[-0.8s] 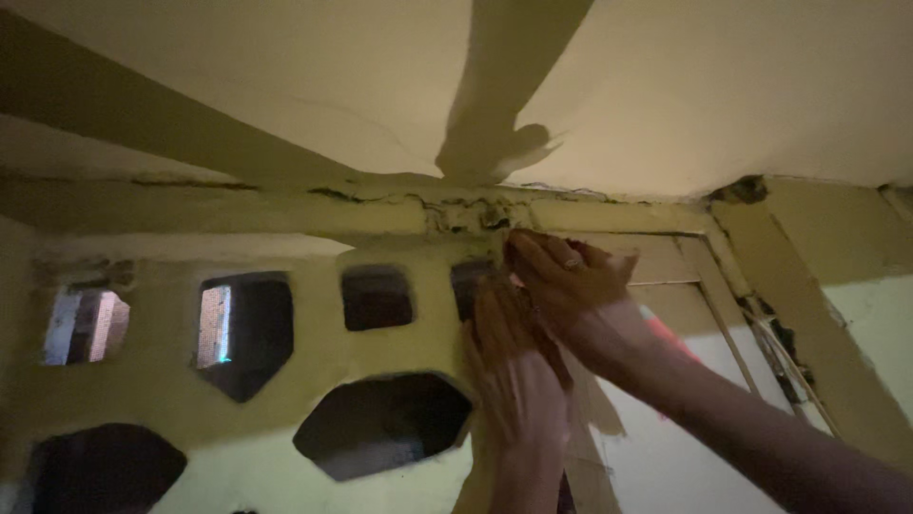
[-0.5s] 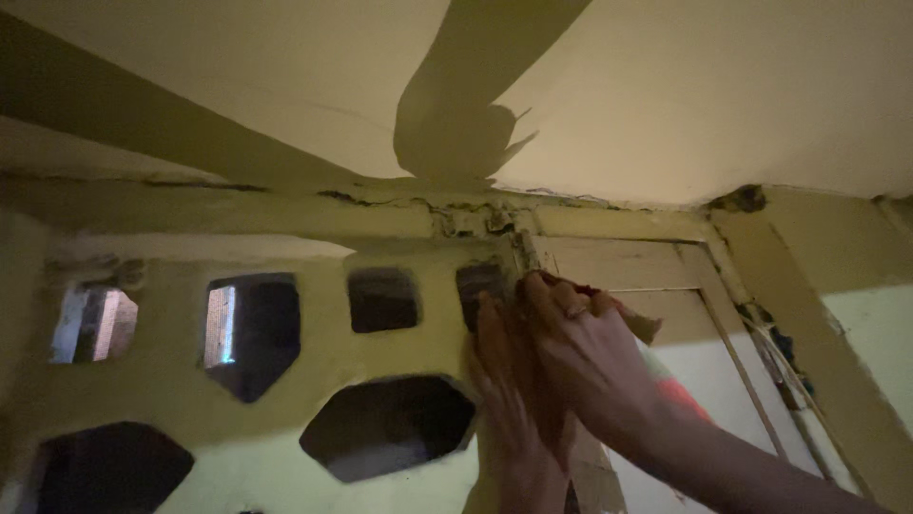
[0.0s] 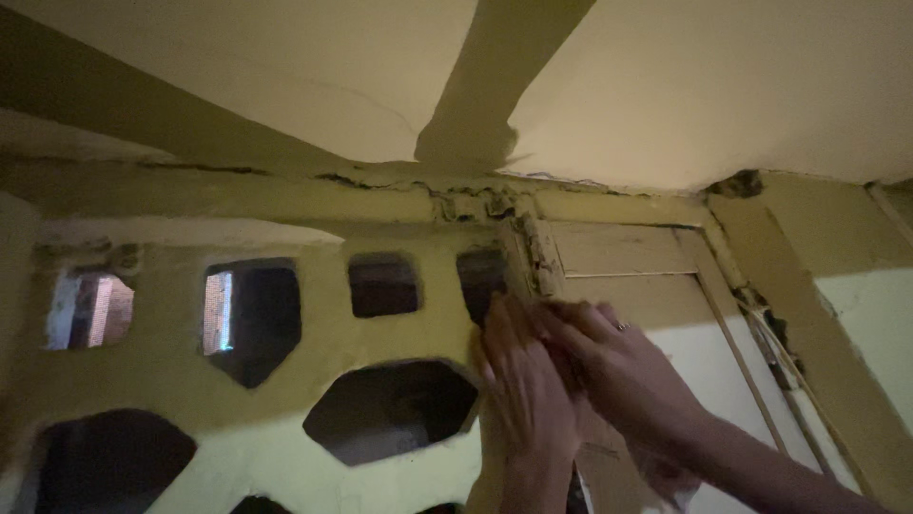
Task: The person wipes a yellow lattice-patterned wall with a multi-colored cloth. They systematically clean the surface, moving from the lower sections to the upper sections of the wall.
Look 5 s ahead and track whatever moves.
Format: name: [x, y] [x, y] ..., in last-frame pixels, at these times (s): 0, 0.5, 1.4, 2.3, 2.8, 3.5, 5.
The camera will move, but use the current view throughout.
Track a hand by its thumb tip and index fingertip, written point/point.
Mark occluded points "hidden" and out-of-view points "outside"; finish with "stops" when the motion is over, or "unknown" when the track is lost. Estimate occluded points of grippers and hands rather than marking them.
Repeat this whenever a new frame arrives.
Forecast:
multi-colored cloth: [606, 400] [623, 458] [451, 435] [512, 300] [537, 297] [535, 308] [539, 349]
left hand: [555, 337]/[510, 291] [593, 403]/[581, 353] [457, 292]/[457, 308] [539, 287]/[538, 253] [558, 280]/[541, 248] [558, 282]/[539, 245] [522, 298]/[518, 265]
right hand: [563, 364]/[540, 323] [604, 363]/[577, 365] [522, 311]/[554, 265] [525, 327]/[547, 274] [526, 327]/[535, 275] [535, 324]/[545, 278] [569, 295]/[547, 255]

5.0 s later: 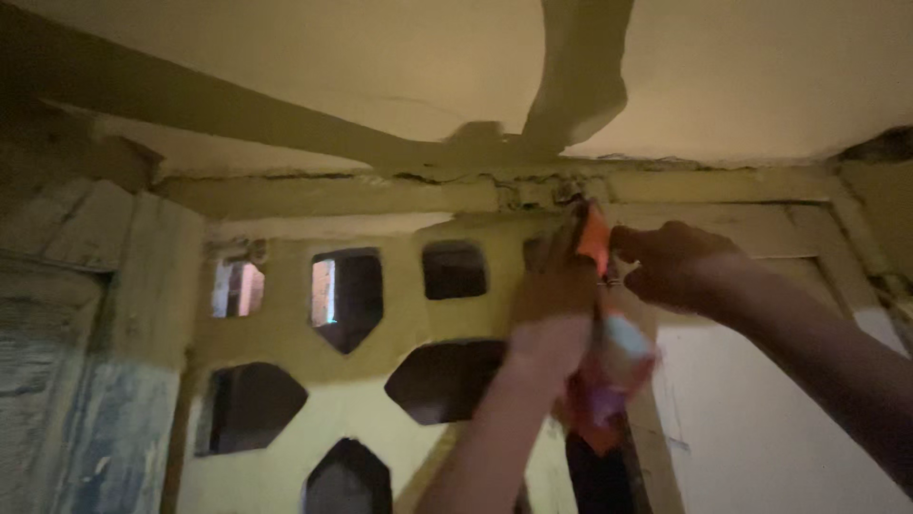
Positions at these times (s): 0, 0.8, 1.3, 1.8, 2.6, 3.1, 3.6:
multi-colored cloth: [602, 336] [600, 326] [615, 313] [592, 284] [591, 317] [589, 312] [585, 291]
left hand: [585, 285]/[582, 252] [605, 289]/[600, 242] [610, 284]/[612, 238] [608, 247]/[600, 217] [594, 276]/[580, 256] [588, 287]/[585, 246] [574, 279]/[587, 229]
right hand: [634, 282]/[614, 241] [641, 277]/[626, 249] [672, 258]/[643, 227] [632, 260]/[618, 251] [623, 282]/[613, 231] [608, 260]/[623, 254] [587, 287]/[600, 255]

